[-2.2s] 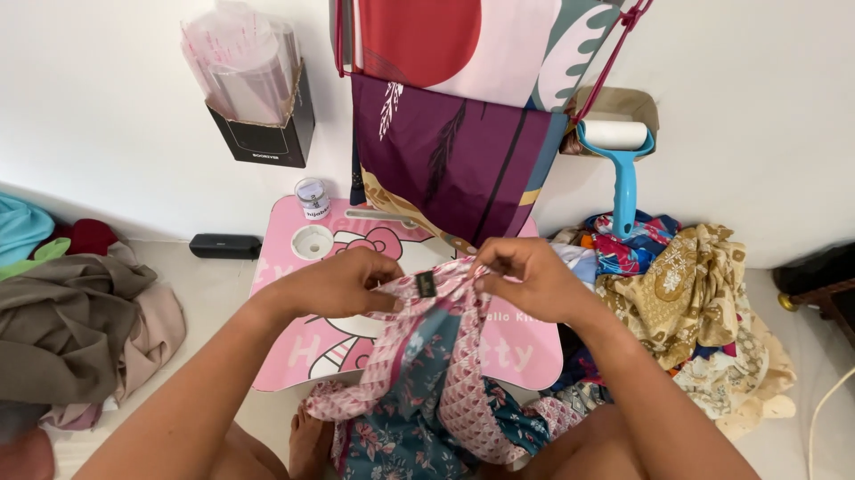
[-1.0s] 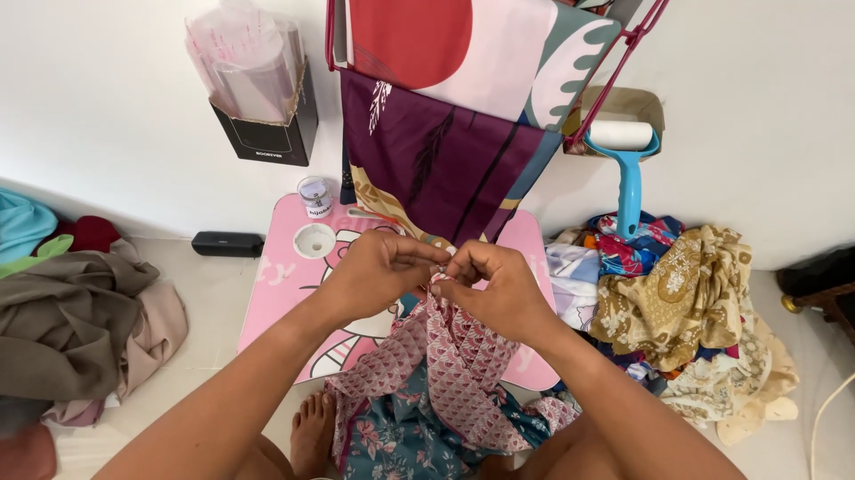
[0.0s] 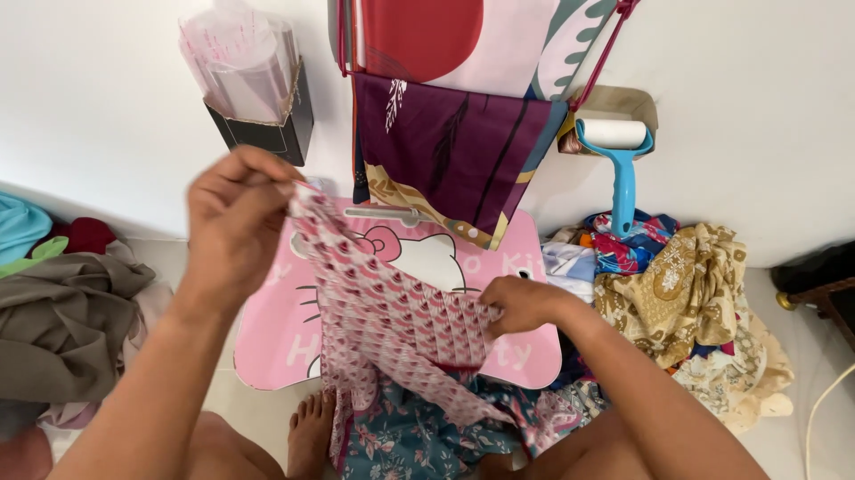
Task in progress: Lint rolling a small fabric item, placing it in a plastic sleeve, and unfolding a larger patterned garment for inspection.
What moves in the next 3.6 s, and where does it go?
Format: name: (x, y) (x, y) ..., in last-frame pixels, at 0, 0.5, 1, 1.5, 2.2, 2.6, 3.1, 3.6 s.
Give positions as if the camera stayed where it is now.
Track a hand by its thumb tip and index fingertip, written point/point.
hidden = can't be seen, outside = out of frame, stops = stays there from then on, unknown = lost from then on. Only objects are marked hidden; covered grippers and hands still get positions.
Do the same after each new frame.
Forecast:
teal floral scarf with pink border: (407, 353) (394, 320) (409, 345) (420, 381) (436, 387) (443, 385) (449, 381) (466, 353)
left hand: (288, 188)/(284, 175) (143, 160)/(132, 145) (214, 185)/(216, 158) (431, 259)/(448, 242) (453, 255)/(450, 250) (463, 296)/(448, 288) (454, 281)/(441, 283) (413, 286)/(414, 301)
right hand: (491, 339)/(496, 320) (587, 256)/(590, 244) (602, 245)/(620, 236) (448, 278)/(448, 244) (460, 270)/(451, 256) (474, 252)/(471, 241) (481, 247)/(483, 234) (634, 202)/(645, 191)

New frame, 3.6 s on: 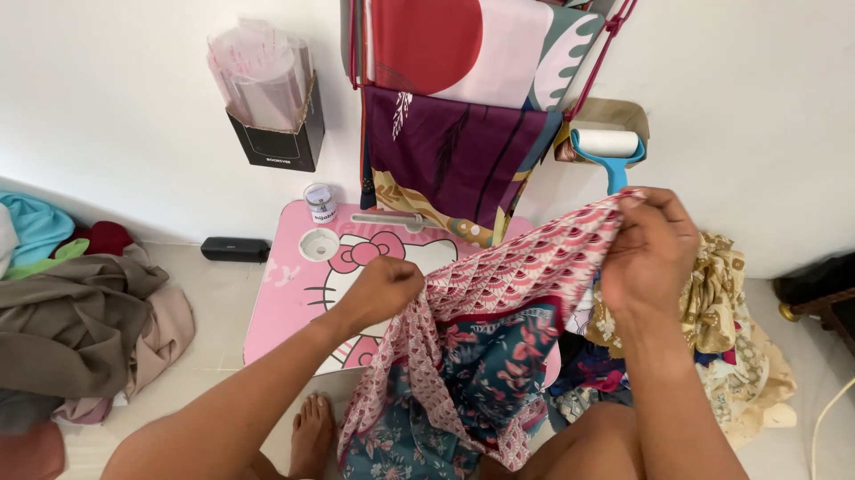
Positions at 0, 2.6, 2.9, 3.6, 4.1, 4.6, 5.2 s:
teal floral scarf with pink border: (468, 349) (511, 312) (449, 324) (415, 361) (421, 367) (450, 351) (473, 322)
left hand: (417, 286)/(418, 300) (342, 228)/(358, 216) (374, 248)/(389, 240) (435, 283)/(433, 269) (439, 304)/(441, 282) (456, 286)/(455, 264) (425, 302)/(425, 297)
right hand: (628, 204)/(638, 193) outside/(825, 148) (619, 214)/(619, 198) (442, 301)/(444, 293) (450, 295)/(452, 290) (480, 272)/(484, 265) (550, 224)/(556, 222)

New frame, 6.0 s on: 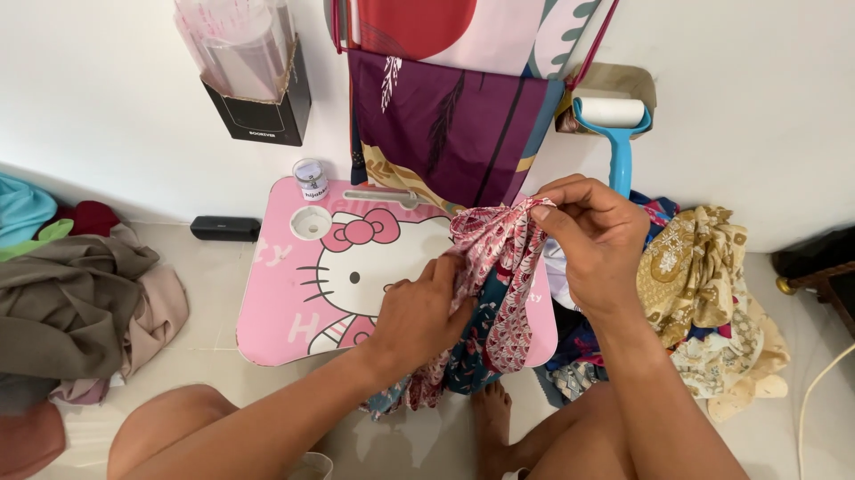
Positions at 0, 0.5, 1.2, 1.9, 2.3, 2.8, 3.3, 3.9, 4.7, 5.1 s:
teal floral scarf with pink border: (488, 300) (498, 307) (478, 312) (459, 304) (463, 307) (426, 340) (411, 360) (412, 353) (423, 336) (425, 343)
left hand: (469, 304)/(455, 272) (476, 317)/(448, 320) (349, 290)/(317, 296) (283, 281)/(248, 283) (278, 276)/(234, 279) (374, 292)/(354, 294) (433, 278)/(405, 283) (438, 286)/(397, 287) (391, 272)/(386, 261) (426, 288)/(444, 248)
right hand: (534, 209)/(542, 205) (575, 195)/(583, 190) (710, 189)/(712, 178) (729, 188)/(731, 176) (742, 191)/(744, 182) (513, 288)/(509, 278) (437, 315)/(438, 307) (452, 296)/(454, 290) (476, 276)/(479, 268) (472, 273)/(468, 266)

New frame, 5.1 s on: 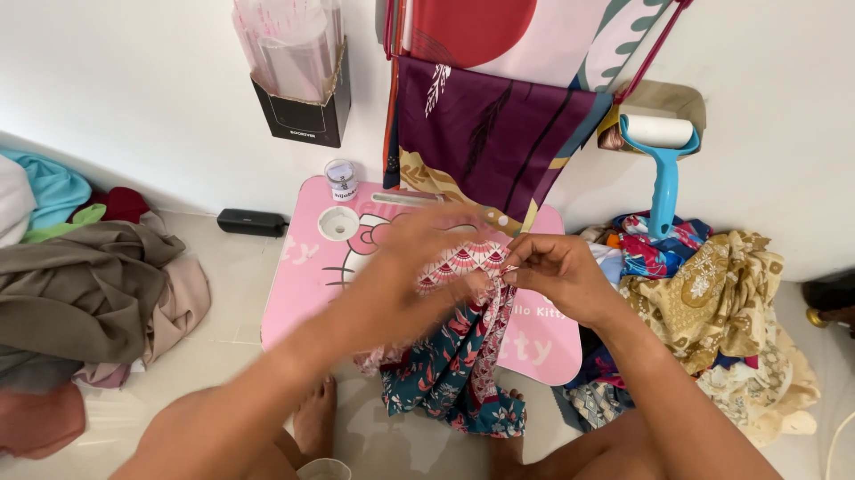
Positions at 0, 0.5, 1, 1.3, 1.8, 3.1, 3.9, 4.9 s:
teal floral scarf with pink border: (457, 347) (460, 333) (455, 345) (463, 347) (483, 328) (459, 363) (457, 351) (456, 354)
left hand: (474, 294)/(494, 254) (497, 337)/(525, 292) (464, 293)/(482, 246) (456, 305)/(453, 304) (434, 260)/(443, 258) (296, 185)/(289, 190) (471, 266)/(475, 253) (480, 267)/(480, 258)
right hand: (509, 280)/(505, 272) (507, 283)/(510, 278) (511, 309)/(510, 302) (520, 304)/(521, 297) (568, 261)/(567, 256) (708, 231)/(710, 221) (509, 245)/(515, 237) (490, 274)/(497, 262)

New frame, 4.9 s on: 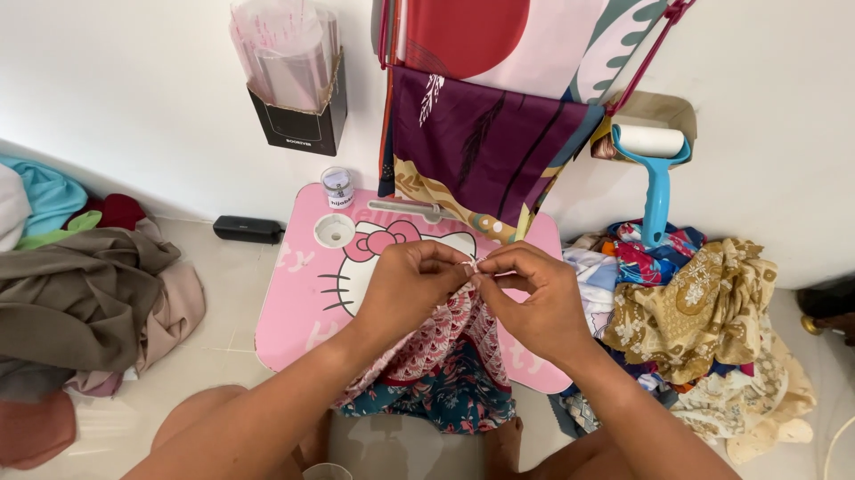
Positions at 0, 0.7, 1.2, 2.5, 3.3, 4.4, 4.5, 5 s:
teal floral scarf with pink border: (441, 360) (440, 360) (445, 357) (443, 370) (440, 370) (446, 370) (451, 371) (532, 390)
left hand: (464, 273)/(464, 265) (453, 272)/(448, 267) (461, 288)/(465, 281) (471, 294)/(476, 282) (467, 300)/(474, 289) (471, 288)/(488, 291) (469, 305)/(490, 305) (435, 376)/(419, 376)
right hand: (473, 280)/(479, 268) (482, 286)/(484, 277) (505, 298)/(505, 292) (484, 298)/(496, 285) (484, 302)/(498, 290) (515, 297)/(524, 274) (529, 297)/(542, 273) (712, 312)/(748, 294)

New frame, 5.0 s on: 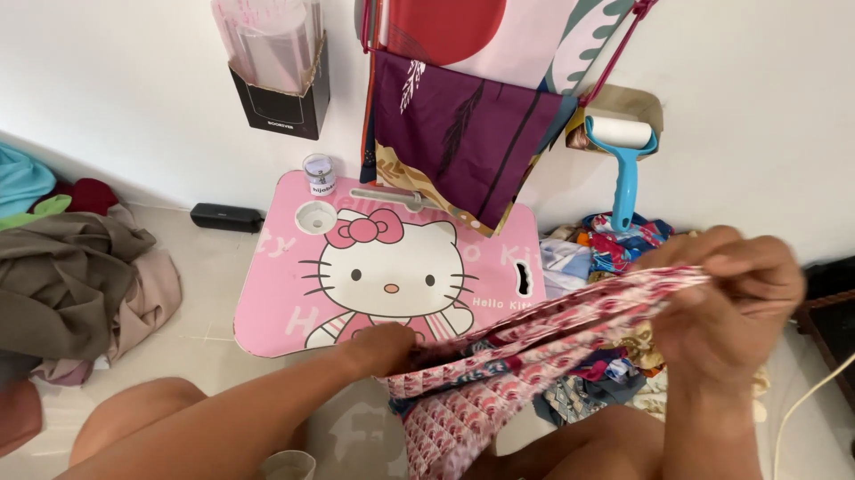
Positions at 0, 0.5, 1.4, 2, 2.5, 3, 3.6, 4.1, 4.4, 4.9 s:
teal floral scarf with pink border: (514, 367) (533, 335) (503, 316) (446, 309) (430, 326) (432, 338) (440, 345) (432, 322) (426, 339) (414, 343)
left hand: (420, 357)/(403, 358) (377, 279)/(381, 294) (327, 257)/(325, 254) (266, 222)/(268, 210) (204, 217)/(213, 210) (191, 229)/(194, 220) (215, 232)/(226, 210) (181, 214)/(185, 203) (78, 290)/(73, 263) (165, 223)/(164, 205)
right hand: (686, 285)/(720, 267) (779, 270)/(819, 251) (725, 233)/(750, 218) (701, 229)/(708, 219) (700, 215)/(705, 212) (733, 240)/(744, 231) (768, 250)/(776, 246) (708, 289)/(716, 278) (747, 379)/(753, 369) (699, 307)/(706, 291)

